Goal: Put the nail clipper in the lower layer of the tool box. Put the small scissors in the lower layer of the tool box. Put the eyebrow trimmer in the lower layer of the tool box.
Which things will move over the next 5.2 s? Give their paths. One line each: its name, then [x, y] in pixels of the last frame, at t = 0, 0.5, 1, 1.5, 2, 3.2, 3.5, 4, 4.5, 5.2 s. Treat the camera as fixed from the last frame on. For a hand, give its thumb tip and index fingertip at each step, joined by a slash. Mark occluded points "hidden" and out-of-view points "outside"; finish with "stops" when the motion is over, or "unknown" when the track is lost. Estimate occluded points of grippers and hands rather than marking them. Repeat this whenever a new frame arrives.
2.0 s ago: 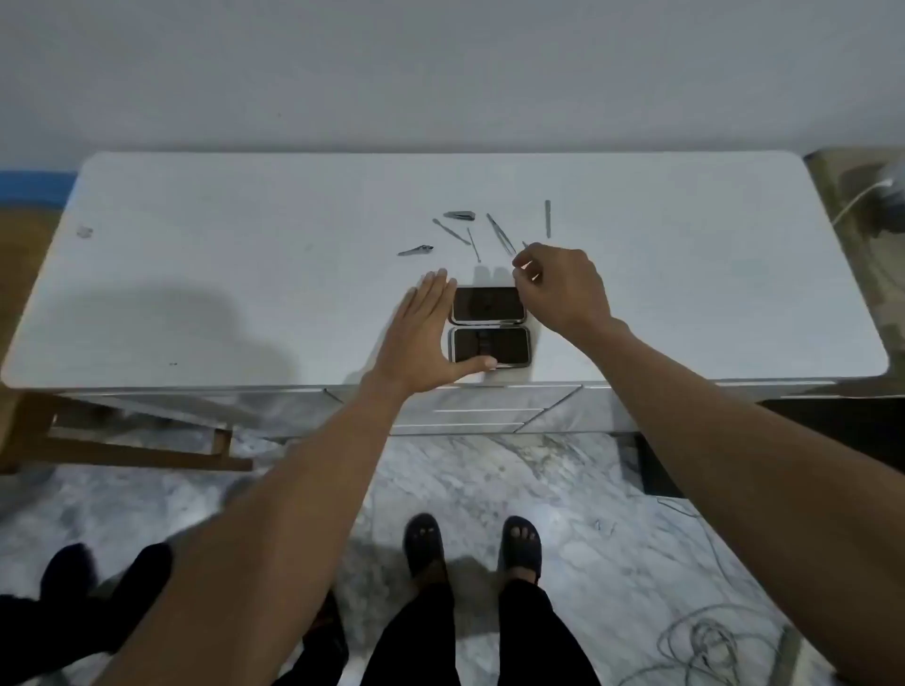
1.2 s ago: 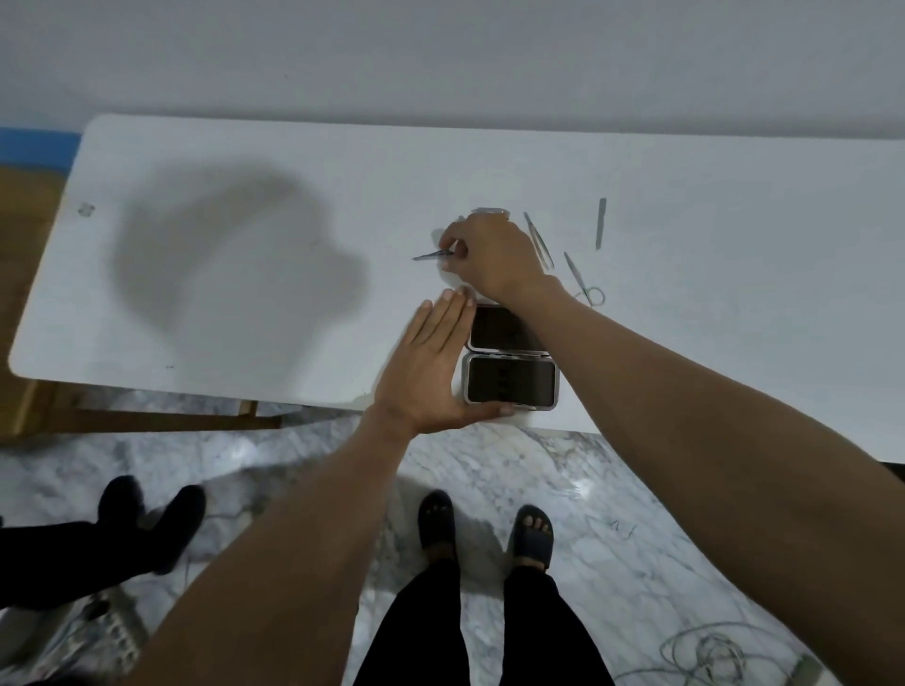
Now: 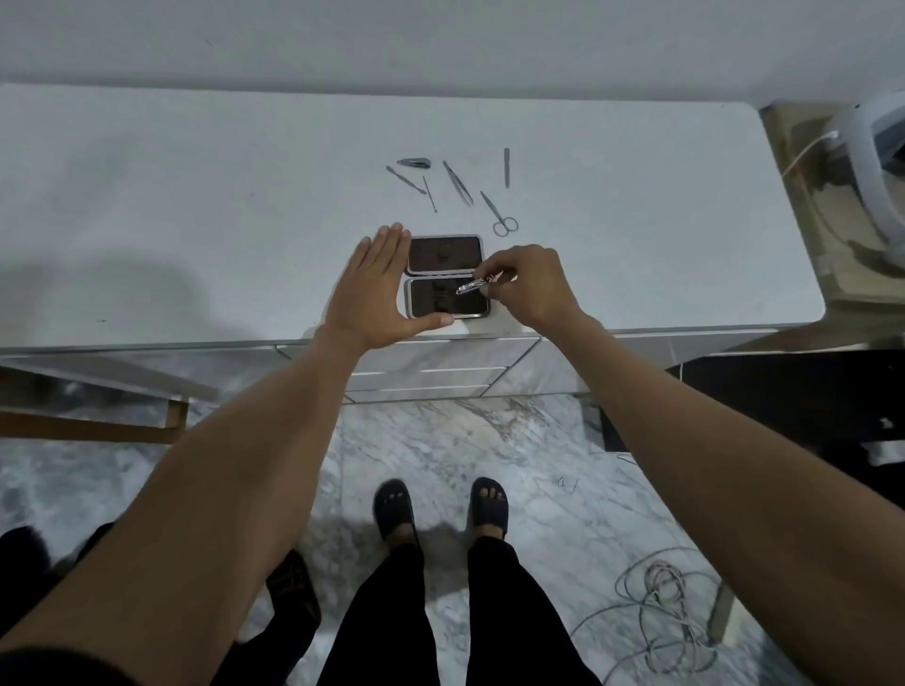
silver nail clipper: [475, 284] [464, 305] [438, 306] stops
small scissors: [499, 216] [499, 216] [499, 216] [499, 215] [492, 220] [478, 295] [469, 291] [449, 294] stops
right hand: [484, 288]/[477, 278] [467, 308]/[462, 295] [456, 307]/[452, 300] [512, 227]/[510, 223] [513, 222]/[510, 227] [514, 286]/[504, 291] [492, 283]/[489, 284] [471, 287]/[473, 288] [463, 219]/[460, 220] [425, 158]/[424, 156]

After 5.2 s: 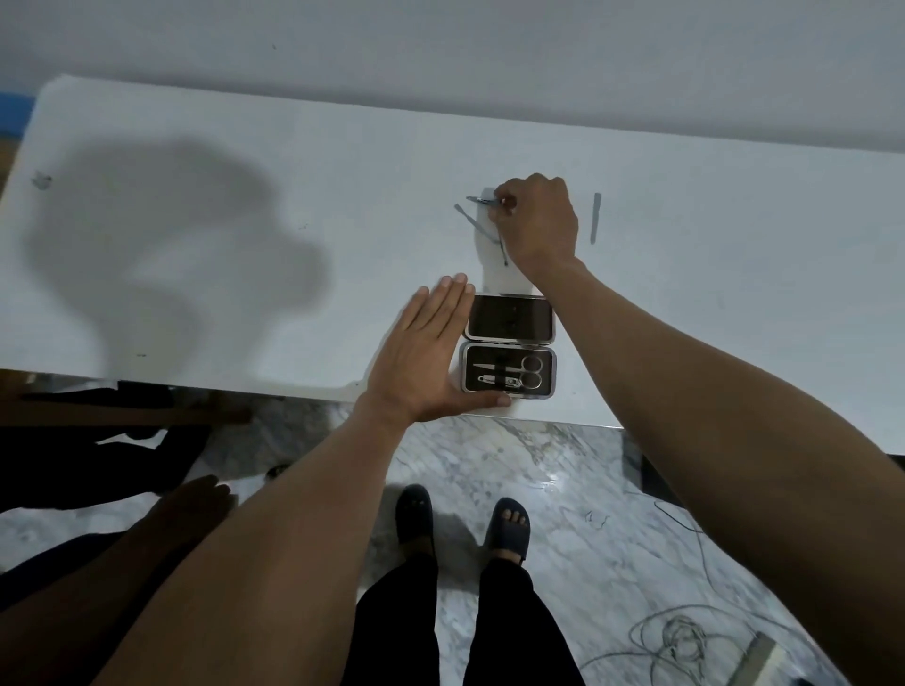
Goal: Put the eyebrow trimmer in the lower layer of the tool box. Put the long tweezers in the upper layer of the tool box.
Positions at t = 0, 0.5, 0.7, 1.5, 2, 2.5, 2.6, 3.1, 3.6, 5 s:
slanted silver clipper: [485, 202] [508, 207] [522, 255] [521, 358] [498, 355] stops
flat metal nail file: [595, 218] [595, 218] [595, 218] [595, 218] [595, 218] [595, 218] [595, 218] [597, 213] [576, 221] [570, 233]
right hand: [502, 201]/[500, 195] [528, 212]/[521, 203] [535, 261]/[534, 249] [533, 365]/[532, 349] [519, 360]/[511, 353] [524, 322]/[525, 315] [531, 305]/[530, 301] [594, 232]/[603, 224] [602, 235]/[607, 234] [599, 253]/[606, 250]

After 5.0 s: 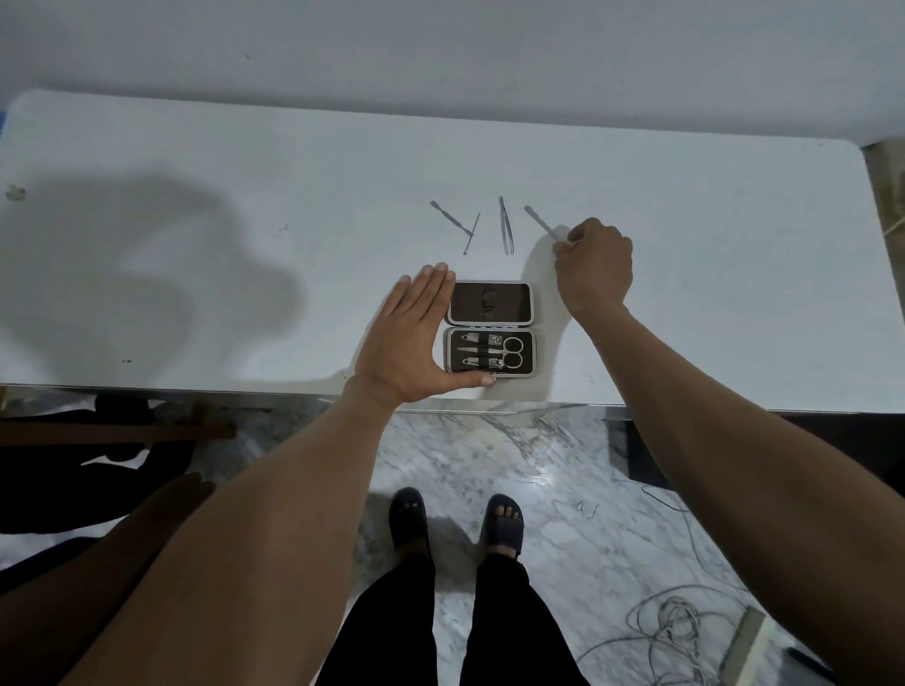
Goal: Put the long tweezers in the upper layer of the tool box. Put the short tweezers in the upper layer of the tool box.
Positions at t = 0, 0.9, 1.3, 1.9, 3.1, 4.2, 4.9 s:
flat metal nail file: [542, 223] [541, 229] [523, 273] [516, 313] [489, 313] stops
right hand: [569, 240]/[576, 238] [568, 249]/[574, 240] [561, 288]/[545, 279] [552, 307]/[541, 309] [527, 318]/[506, 307] [507, 238]/[503, 238] [543, 255]/[532, 254]

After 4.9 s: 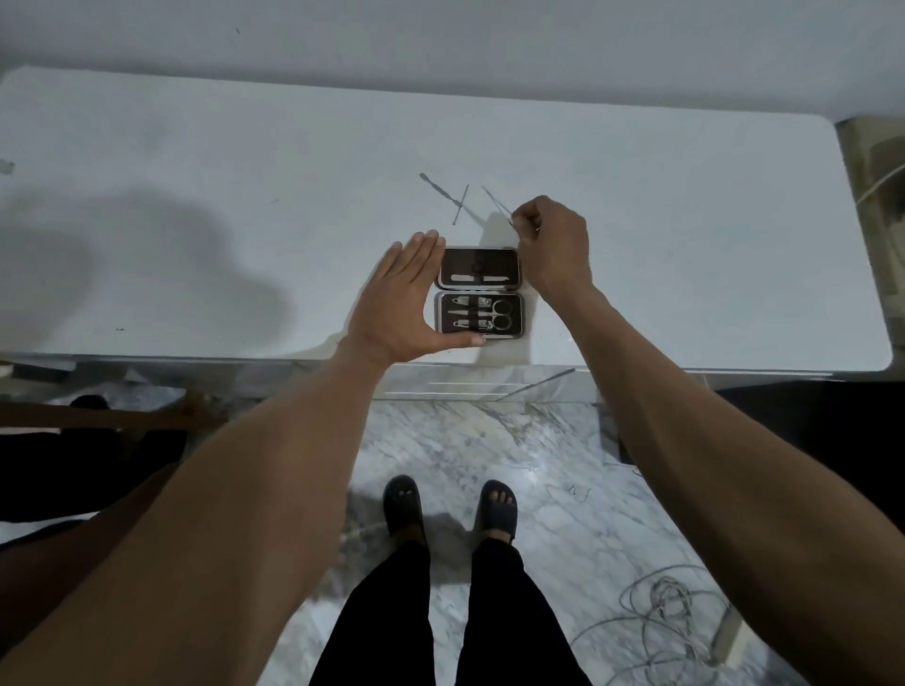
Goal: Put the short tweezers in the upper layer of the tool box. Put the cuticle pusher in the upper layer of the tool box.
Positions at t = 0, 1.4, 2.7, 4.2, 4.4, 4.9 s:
metal tweezers: [501, 208] [475, 267] stops
right hand: [530, 221]/[519, 222] [501, 260]/[490, 261] [482, 193]/[480, 193] [488, 213]/[494, 209] [478, 208]/[477, 205] [462, 204]/[466, 196]

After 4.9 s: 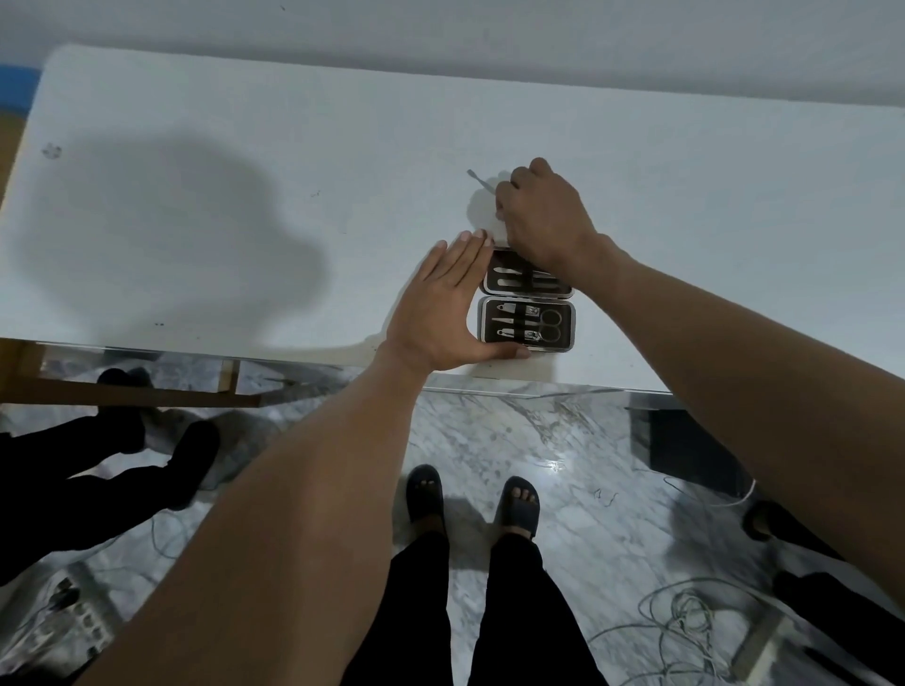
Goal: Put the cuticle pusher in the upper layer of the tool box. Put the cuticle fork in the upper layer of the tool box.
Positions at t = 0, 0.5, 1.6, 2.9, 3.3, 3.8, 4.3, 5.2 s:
thin metal pick: [512, 215] [509, 213] hidden [566, 247] [565, 259] [554, 267] stops
right hand: [512, 206]/[517, 196] [525, 192]/[520, 187] [512, 194]/[521, 183] [583, 247]/[576, 246] [592, 264]/[589, 261] [580, 275]/[575, 277] [579, 268]/[569, 268] [590, 264]/[576, 266]

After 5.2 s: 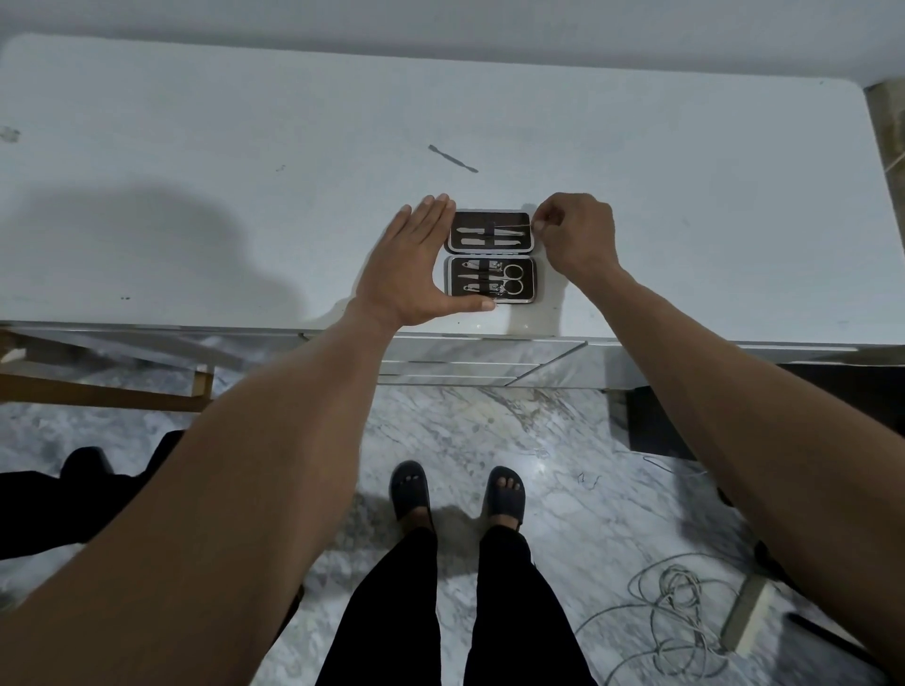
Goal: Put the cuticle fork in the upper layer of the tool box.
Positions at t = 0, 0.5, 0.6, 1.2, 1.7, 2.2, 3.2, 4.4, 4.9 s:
thin metal pick: [516, 225] [516, 225] [515, 224] [516, 225] [504, 224] [515, 225] [496, 226] hidden hidden
right hand: [547, 222]/[535, 225] [549, 220]/[534, 224] [544, 220]/[528, 223] [554, 215]/[538, 219] [542, 218]/[527, 218] [559, 217]/[553, 213] [527, 220]/[520, 217] [475, 163]/[477, 159] [502, 169]/[494, 164]

